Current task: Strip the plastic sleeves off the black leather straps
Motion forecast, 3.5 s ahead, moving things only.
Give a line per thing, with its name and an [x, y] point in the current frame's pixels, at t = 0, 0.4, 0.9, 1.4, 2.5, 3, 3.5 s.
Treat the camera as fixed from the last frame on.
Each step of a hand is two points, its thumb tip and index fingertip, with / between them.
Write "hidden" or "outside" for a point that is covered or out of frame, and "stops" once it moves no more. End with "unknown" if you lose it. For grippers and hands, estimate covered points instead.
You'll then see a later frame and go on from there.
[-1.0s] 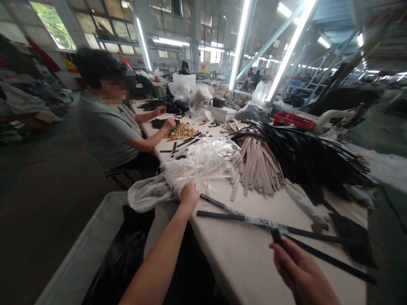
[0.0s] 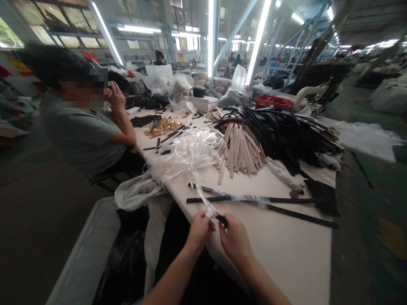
black leather strap: [230, 239] [246, 279] [238, 269] [234, 253] [239, 269] [243, 276] [235, 257]
clear plastic sleeve: [202, 195] [204, 191] [210, 197] [202, 191] [204, 196] [213, 194] [211, 189]
left hand: [215, 212]/[217, 216] [214, 204]/[217, 206] [223, 213]/[225, 217] [214, 206]/[218, 207] [216, 201]/[216, 206] [222, 205]/[224, 210] [221, 208]/[226, 212]
right hand: [221, 225]/[218, 224] [221, 221]/[223, 230] [222, 219]/[221, 227] [219, 217]/[221, 219] [225, 218]/[222, 224] [220, 217]/[217, 224] [222, 224]/[220, 232]

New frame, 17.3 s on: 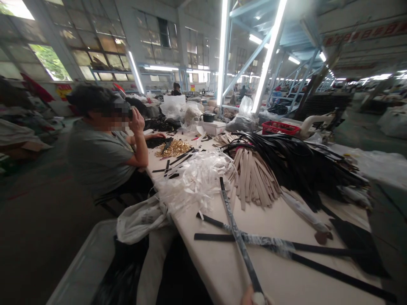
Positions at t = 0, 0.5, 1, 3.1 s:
black leather strap: hidden [240, 245] [223, 254] [285, 258]
clear plastic sleeve: hidden [231, 218] [225, 237] [270, 249]

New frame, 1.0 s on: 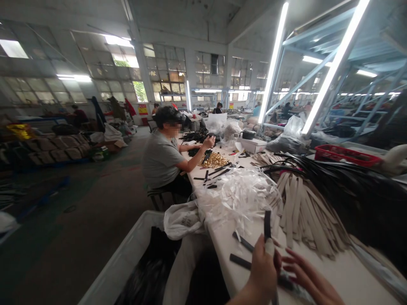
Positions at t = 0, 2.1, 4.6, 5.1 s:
black leather strap: [273, 284] outside outside outside
clear plastic sleeve: [272, 267] outside outside outside
clear plastic sleeve: hidden hidden [240, 205] [257, 244]
left hand: [270, 239]/[276, 245] [319, 292]/[328, 293] [245, 225]/[252, 221] [260, 244]/[260, 241]

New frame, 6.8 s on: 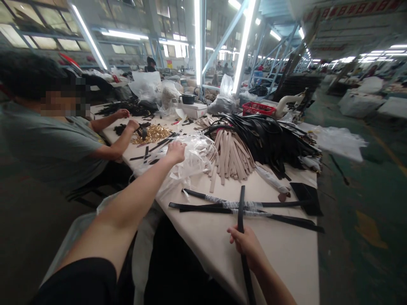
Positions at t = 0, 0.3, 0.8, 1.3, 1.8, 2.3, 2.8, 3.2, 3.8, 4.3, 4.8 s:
black leather strap: [244, 258] [244, 251] [247, 239] [236, 260] [247, 269] [241, 274] [241, 273] [236, 270] [234, 268] [241, 266] [245, 273]
clear plastic sleeve: hidden [185, 168] [194, 174] [214, 206] [217, 207] [217, 203] [220, 204] [212, 205] [211, 204] [218, 203] [217, 203]
left hand: [189, 152]/[188, 147] [184, 176]/[188, 168] [197, 180]/[198, 179] [221, 211]/[222, 212] [223, 221]/[222, 223] [220, 205]/[222, 206] [226, 210]/[228, 213] [222, 223]/[225, 225] [227, 238]/[229, 242] [236, 234]/[245, 247] [243, 250]/[254, 265]
right hand: [228, 227]/[229, 231] [237, 223]/[232, 223] [239, 208]/[238, 207] [220, 222]/[219, 227] [234, 223]/[227, 232] [229, 241]/[222, 246] [229, 236]/[223, 244] [228, 247]/[223, 260] [231, 259]/[225, 272] [239, 264]/[234, 278] [246, 282]/[237, 295]

